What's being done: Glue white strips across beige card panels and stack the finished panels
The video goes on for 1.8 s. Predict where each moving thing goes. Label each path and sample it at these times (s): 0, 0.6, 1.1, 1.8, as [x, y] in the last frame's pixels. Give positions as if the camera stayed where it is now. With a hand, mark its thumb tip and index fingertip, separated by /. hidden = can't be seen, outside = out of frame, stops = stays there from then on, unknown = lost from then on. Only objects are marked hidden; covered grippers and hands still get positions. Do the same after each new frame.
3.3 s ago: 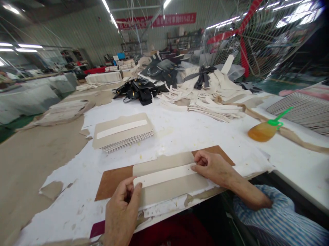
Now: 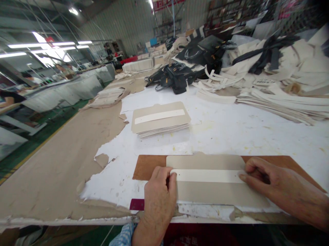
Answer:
wide white strip with two holes: [207, 176] [208, 175] [202, 174] [200, 172]
left hand: [170, 174]/[173, 175] [174, 180]/[182, 173] [204, 212]/[190, 174] [188, 190]/[180, 176]
right hand: [243, 174]/[250, 178] [244, 174]/[239, 179] [262, 195]/[227, 175] [248, 185]/[232, 177]

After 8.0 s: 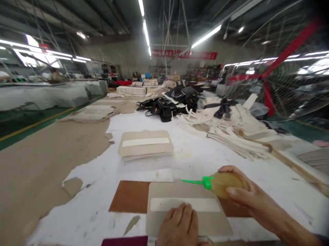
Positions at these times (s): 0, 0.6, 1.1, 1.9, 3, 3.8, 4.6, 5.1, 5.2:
amber glue bottle with green nozzle: [225, 184] [192, 182] [181, 179] [175, 177] [175, 173] [180, 172] [193, 170] stops
right hand: [223, 186]/[220, 174] [184, 187]/[186, 175] [175, 183]/[175, 173] [173, 180]/[170, 174] [173, 177]/[170, 169] [179, 176]/[176, 169] [190, 176]/[189, 170] stops

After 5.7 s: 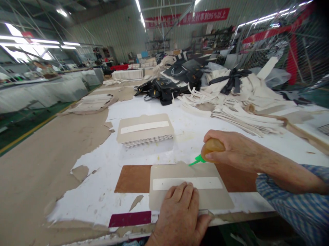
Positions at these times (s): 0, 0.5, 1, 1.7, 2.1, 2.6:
amber glue bottle with green nozzle: [212, 150] [211, 151] [224, 152] [248, 154] [239, 155] [245, 156]
right hand: [206, 155]/[209, 151] [206, 157]/[207, 151] [217, 156]/[220, 152] [237, 156]/[240, 153] [228, 157]/[231, 153] [233, 157]/[237, 154]

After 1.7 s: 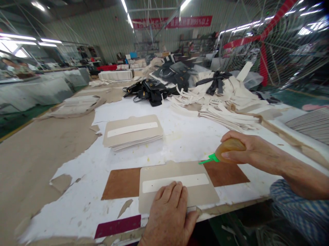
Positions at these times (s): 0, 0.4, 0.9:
amber glue bottle with green nozzle: [229, 150] [222, 152] [227, 152]
right hand: [220, 153]/[223, 150] [213, 154]/[216, 150] [217, 154]/[220, 151]

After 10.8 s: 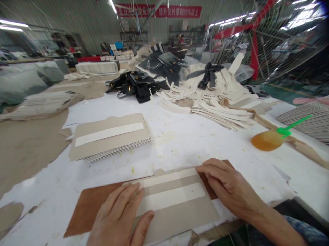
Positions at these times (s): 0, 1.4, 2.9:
left hand: [151, 217]/[147, 193] [150, 208]/[147, 190] [158, 209]/[150, 188]
right hand: [210, 172]/[198, 173] [203, 178]/[191, 175] [201, 181]/[189, 178]

